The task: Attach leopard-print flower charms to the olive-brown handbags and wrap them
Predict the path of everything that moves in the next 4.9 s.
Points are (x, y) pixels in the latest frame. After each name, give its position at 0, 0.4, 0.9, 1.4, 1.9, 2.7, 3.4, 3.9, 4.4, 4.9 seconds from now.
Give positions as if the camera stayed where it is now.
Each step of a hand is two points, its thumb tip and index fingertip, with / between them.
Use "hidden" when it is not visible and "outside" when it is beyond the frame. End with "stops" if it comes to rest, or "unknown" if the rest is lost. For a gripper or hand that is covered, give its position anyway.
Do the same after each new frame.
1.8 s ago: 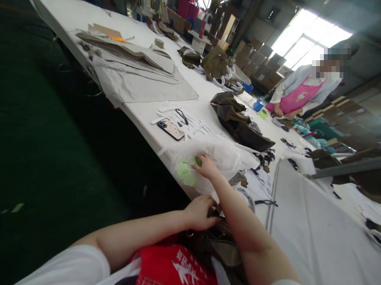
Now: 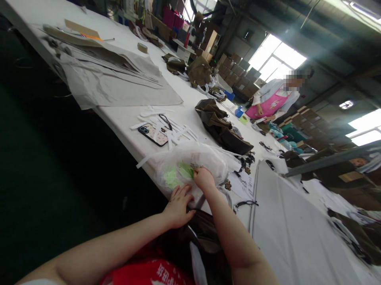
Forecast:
clear plastic bag of green labels: (190, 166) (191, 165) (192, 163) (198, 165) (193, 162) (193, 162) (193, 162) (193, 162) (195, 165) (195, 151)
small green label: hidden hidden hidden hidden (187, 173) (189, 183) (193, 189) (190, 188) (214, 182) (222, 183)
left hand: (193, 212)/(193, 204) (194, 212)/(193, 203) (200, 210)/(197, 190) (164, 172)/(163, 162) (192, 175)/(192, 175) (193, 186)/(197, 183) (198, 194)/(201, 188) (193, 195)/(199, 189) (189, 176)/(188, 163) (190, 163)/(191, 155)
right hand: (196, 172)/(193, 175) (195, 170)/(194, 172) (200, 168)/(197, 168) (196, 170)/(195, 171) (192, 177)/(187, 177) (193, 188)/(192, 190) (197, 194)/(193, 197) (194, 193)/(192, 194) (221, 185)/(216, 185) (230, 185)/(224, 187)

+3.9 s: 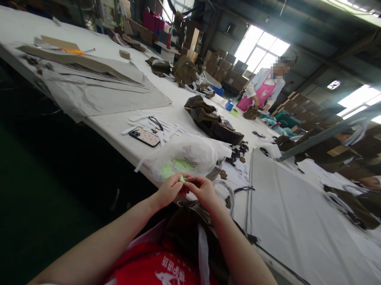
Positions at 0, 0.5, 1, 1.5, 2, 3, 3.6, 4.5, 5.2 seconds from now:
olive-brown handbag with white-wrapped handles: (195, 228) (195, 228) (195, 228) (212, 231) (220, 241) (217, 249) (220, 245) (226, 249) (226, 261)
clear plastic bag of green labels: (188, 158) (188, 160) (186, 147) (187, 151) stops
small green label: (182, 180) (204, 171) (212, 171) (225, 179) hidden hidden hidden hidden hidden
left hand: (185, 185)/(191, 180) (182, 171)/(181, 159) (183, 159)/(184, 152) (201, 228)/(205, 211) (202, 248)/(211, 220) (204, 267)/(215, 231) (203, 274)/(212, 232) (207, 261)/(217, 240) (213, 260)/(208, 254)
right hand: (185, 184)/(184, 184) (210, 172)/(206, 174) (218, 172)/(214, 174) (231, 183)/(226, 181) (204, 235)/(201, 235) (217, 232)/(212, 232) (210, 248)/(207, 244) (204, 248)/(201, 249) (215, 261)/(216, 256)

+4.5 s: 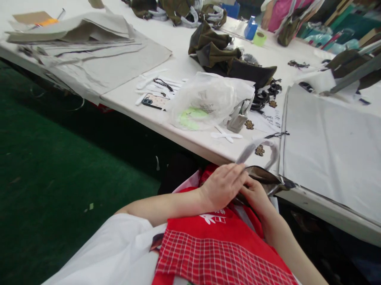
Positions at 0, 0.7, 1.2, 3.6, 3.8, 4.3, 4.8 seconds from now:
olive-brown handbag with white-wrapped handles: (257, 184) (251, 193) (245, 191) (238, 178) stops
left hand: (240, 192)/(249, 177) (246, 191)/(241, 187) (241, 171)/(234, 173) (226, 154)/(225, 158) stops
right hand: (236, 184)/(233, 185) (248, 191)/(249, 188) (241, 176)/(234, 179) unknown

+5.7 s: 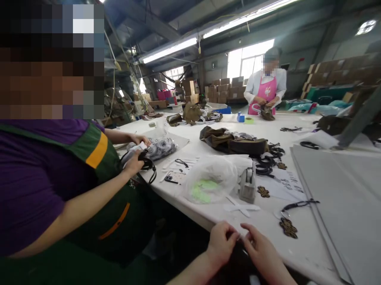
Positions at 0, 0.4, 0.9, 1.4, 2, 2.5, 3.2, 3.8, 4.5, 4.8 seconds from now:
olive-brown handbag with white-wrapped handles: (241, 268) (252, 275) outside (273, 267) (277, 269) (319, 281) outside outside outside outside
coiled black strap: (264, 169) (264, 169) (264, 169) (264, 169) (264, 169) (267, 186) (274, 221) (245, 219) (244, 216) (243, 215)
left hand: (236, 236)/(236, 239) (235, 226)/(234, 233) (248, 235)/(247, 240) (261, 222)/(261, 225) (288, 214)/(288, 214) unknown
right hand: (244, 239)/(239, 228) (244, 239)/(241, 247) (260, 242)/(260, 250) (286, 232)/(284, 238) (280, 234)/(276, 241) (273, 235)/(272, 241) outside outside (248, 284)/outside (250, 284)/outside

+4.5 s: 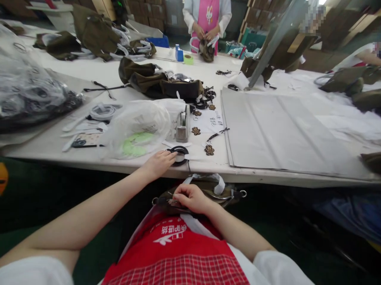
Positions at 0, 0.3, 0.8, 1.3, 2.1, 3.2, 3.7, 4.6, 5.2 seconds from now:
olive-brown handbag with white-wrapped handles: (201, 198) (203, 198) (206, 194) (195, 194) (197, 196) (178, 198) (179, 198) (217, 181) (220, 182)
coiled black strap: (178, 155) (177, 154) (176, 154) (174, 154) (172, 154) (102, 141) (87, 137) stops
left hand: (169, 163)/(178, 162) (179, 171)/(182, 170) (184, 170)/(183, 172) (169, 170)/(167, 170) (171, 167)/(172, 160) (83, 138)/(86, 139) (78, 132)/(82, 136) (204, 114)/(203, 112) (203, 102)/(204, 102)
right hand: (174, 197)/(176, 201) (175, 197)/(176, 201) (179, 187)/(181, 191) (183, 177)/(183, 183) (181, 178)/(182, 183) (181, 181)/(183, 186) (182, 181)/(183, 186) (186, 174)/(184, 180) (189, 173)/(189, 180)

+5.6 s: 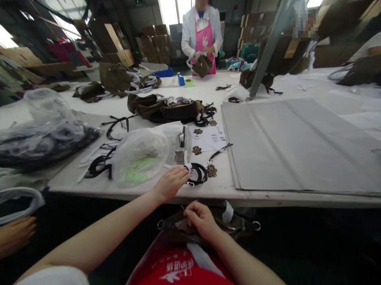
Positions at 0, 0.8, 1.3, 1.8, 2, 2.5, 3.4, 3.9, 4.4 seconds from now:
olive-brown handbag with white-wrapped handles: (208, 227) (195, 233) (192, 224) (183, 225) (185, 224) (184, 226) (192, 228) stops
coiled black strap: (196, 174) (187, 180) (185, 182) (183, 183) (183, 184) (180, 185) stops
left hand: (186, 184)/(191, 178) (174, 191)/(171, 190) (166, 203)/(170, 196) (166, 202)/(169, 203) (164, 199)/(166, 202) (165, 192)/(164, 194) (172, 212)/(178, 199) (169, 205)/(169, 209) (170, 213)/(170, 218)
right hand: (185, 211)/(187, 217) (176, 208)/(179, 212) (170, 203)/(173, 206) (169, 203)/(172, 207) (170, 203)/(172, 203) (172, 211)/(175, 212) (174, 209)/(175, 210) (177, 208)/(176, 215) (173, 219)/(174, 226)

